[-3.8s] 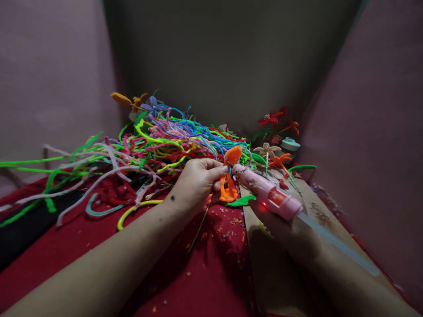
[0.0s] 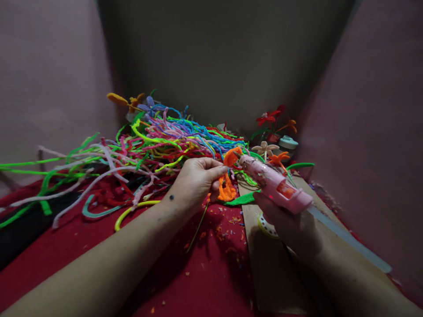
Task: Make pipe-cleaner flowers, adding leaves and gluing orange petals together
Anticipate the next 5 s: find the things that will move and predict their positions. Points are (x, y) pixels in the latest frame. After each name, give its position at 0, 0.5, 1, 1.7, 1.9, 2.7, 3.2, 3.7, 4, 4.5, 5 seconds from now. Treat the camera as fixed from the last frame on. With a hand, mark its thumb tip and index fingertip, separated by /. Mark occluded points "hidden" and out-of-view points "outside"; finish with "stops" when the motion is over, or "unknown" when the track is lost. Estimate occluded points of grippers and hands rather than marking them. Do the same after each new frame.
pink hot glue gun: (279, 188) (280, 186) (274, 190) (271, 191) (270, 191) (295, 179) (313, 208) (317, 213) (327, 223) stops
orange pipe-cleaner petal: (231, 157) (232, 157) (231, 156) (231, 154) (230, 154) (223, 151) (228, 154) (225, 150) (224, 147) (220, 144) (226, 144)
orange pipe-cleaner petal: (227, 195) (227, 195) (227, 195) (227, 195) (227, 195) (227, 195) (227, 195) (227, 195) (221, 195) (242, 187) (243, 175)
left hand: (230, 169)/(226, 173) (230, 169)/(226, 174) (228, 168)/(226, 174) (228, 167)/(226, 171) (227, 167)/(225, 172) (224, 164)/(220, 165) (226, 169)/(224, 167) (225, 164)/(223, 162) (222, 163)/(219, 164) (221, 158)/(218, 160) (226, 160)/(223, 158)
right hand: (257, 194)/(252, 165) (259, 192)/(254, 166) (254, 196)/(244, 167) (251, 200)/(242, 169) (251, 201)/(242, 170) (289, 188)/(286, 184) (317, 221)/(311, 201) (326, 220)/(322, 213) (230, 207)/(225, 206) (232, 197)/(224, 199) (247, 199)/(237, 196)

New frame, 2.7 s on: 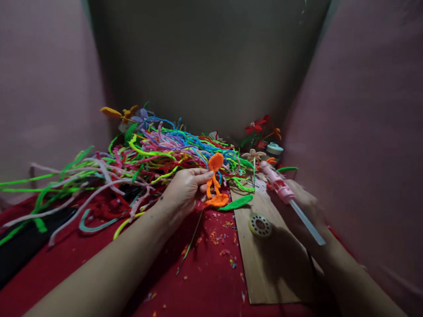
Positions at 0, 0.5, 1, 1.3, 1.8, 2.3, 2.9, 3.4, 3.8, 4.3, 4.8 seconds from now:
pink hot glue gun: (279, 185) (297, 209) (300, 214) (309, 223) stops
orange pipe-cleaner petal: (215, 163) (219, 165) (217, 162) (215, 160) (212, 157) (217, 157) (219, 154) (216, 153) (228, 163) (243, 176) (244, 179)
orange pipe-cleaner petal: (218, 201) (218, 201) (218, 201) (214, 202) (234, 194) (234, 184) (232, 187) (238, 182) (253, 177) (247, 178) (248, 181)
left hand: (216, 175)/(213, 175) (218, 179)/(216, 177) (217, 174)/(215, 173) (215, 174)/(212, 175) (213, 170)/(211, 172) (218, 172)/(215, 169) (221, 170)/(219, 168) (218, 170)/(214, 168) (226, 175)/(222, 177) (231, 189)/(235, 187) (232, 191)/(236, 189)
right hand: (274, 193)/(271, 189) (300, 221)/(295, 203) (307, 219)/(304, 214) (223, 213)/(219, 213) (225, 204)/(218, 205) (238, 205)/(229, 203) (224, 204)/(223, 197) (228, 189)/(232, 190) (236, 182)/(232, 185) (236, 189)/(234, 189) (235, 191)/(234, 192)

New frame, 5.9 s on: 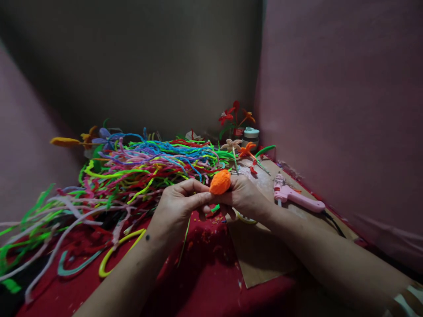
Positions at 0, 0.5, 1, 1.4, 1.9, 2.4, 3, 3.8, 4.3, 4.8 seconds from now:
orange pipe-cleaner petal: (219, 181) (213, 176) (209, 175) (207, 186) (216, 168) (211, 173) (216, 179) (213, 175) stops
orange pipe-cleaner petal: (221, 183) (214, 178) (210, 176) (209, 187) (218, 169) (212, 174) (217, 180) (215, 176) stops
left hand: (216, 194)/(211, 196) (212, 189)/(209, 193) (194, 180)/(191, 181) (209, 189)/(212, 182) (233, 279)/(253, 274) (209, 188)/(206, 191) (213, 193)/(212, 196) (208, 191)/(210, 193) (210, 192)/(215, 195) (213, 187)/(213, 193)
right hand: (204, 200)/(209, 206) (207, 193)/(211, 207) (216, 190)/(216, 197) (225, 196)/(219, 198) (217, 186)/(219, 194) (208, 195)/(207, 201) (204, 199)/(208, 208) (214, 195)/(208, 200) (214, 191)/(206, 191) (215, 189)/(207, 188)

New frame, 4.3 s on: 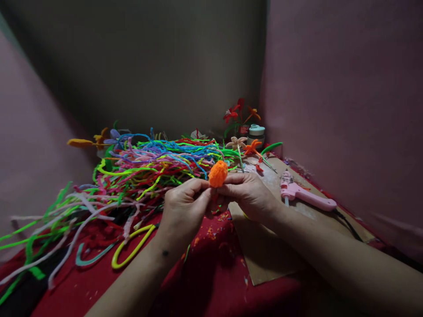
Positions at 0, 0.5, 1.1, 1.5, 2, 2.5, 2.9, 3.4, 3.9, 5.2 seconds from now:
orange pipe-cleaner petal: (217, 173) (220, 171) (221, 173) (217, 169) (234, 169) (213, 182) (208, 182) (210, 183) (209, 182) (213, 176)
orange pipe-cleaner petal: (219, 174) (221, 172) (222, 174) (219, 170) (236, 170) (214, 182) (211, 183) (211, 184) (211, 182) (214, 177)
left hand: (214, 189)/(219, 191) (218, 183)/(217, 190) (215, 187)/(219, 189) (216, 193)/(222, 198) (207, 178)/(209, 191) (191, 169)/(194, 169) (206, 177)/(204, 168) (209, 180)/(208, 177) (208, 178)/(198, 162) (153, 149)/(150, 163)
right hand: (218, 187)/(211, 188) (220, 185)/(212, 184) (218, 187)/(211, 188) (220, 181)/(217, 188) (237, 190)/(237, 199) (216, 194)/(216, 200) (216, 191)/(210, 195) (218, 191)/(211, 195) (219, 189)/(212, 194) (221, 189)/(221, 197)

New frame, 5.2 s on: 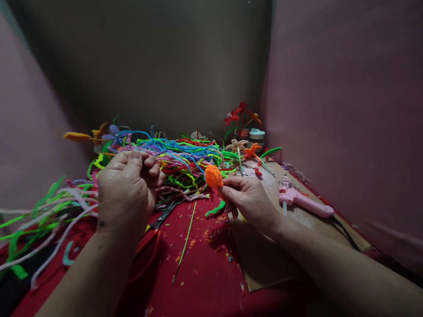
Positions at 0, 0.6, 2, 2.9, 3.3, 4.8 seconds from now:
orange pipe-cleaner petal: (213, 177) (211, 179) (218, 172) (217, 177) (233, 161) (231, 162)
orange pipe-cleaner petal: (214, 178) (212, 180) (219, 173) (218, 177) (234, 162) (233, 163)
left hand: (155, 145)/(150, 159) (218, 183)/(211, 178) (212, 178)/(210, 191) (215, 187)/(211, 190) (200, 178)/(200, 177) (211, 200)/(206, 210)
right hand: (221, 190)/(221, 199) (222, 190)/(213, 193) (221, 191)/(211, 190) (214, 191)/(216, 203) (225, 173)/(224, 180) (224, 171)/(223, 174)

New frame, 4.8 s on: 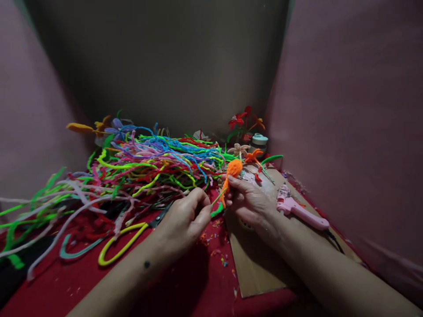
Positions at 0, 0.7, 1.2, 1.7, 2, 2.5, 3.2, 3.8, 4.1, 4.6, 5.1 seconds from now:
left hand: (211, 206)/(206, 215) (212, 203)/(210, 209) (214, 199)/(212, 196) (208, 202)/(211, 205) (212, 197)/(212, 196) (208, 202)/(211, 202) (211, 201)/(211, 205) (215, 199)/(213, 208) (211, 200)/(211, 207) (211, 201)/(213, 206) (212, 201)/(214, 191)
right hand: (226, 177)/(224, 180) (226, 179)/(228, 181) (225, 179)/(224, 181) (222, 182)/(221, 181) (223, 181)/(222, 182) (224, 179)/(222, 181) (222, 186)/(222, 184) (221, 191)/(218, 187) (223, 188)/(219, 187) (222, 189)/(218, 189) (219, 192)/(218, 191)

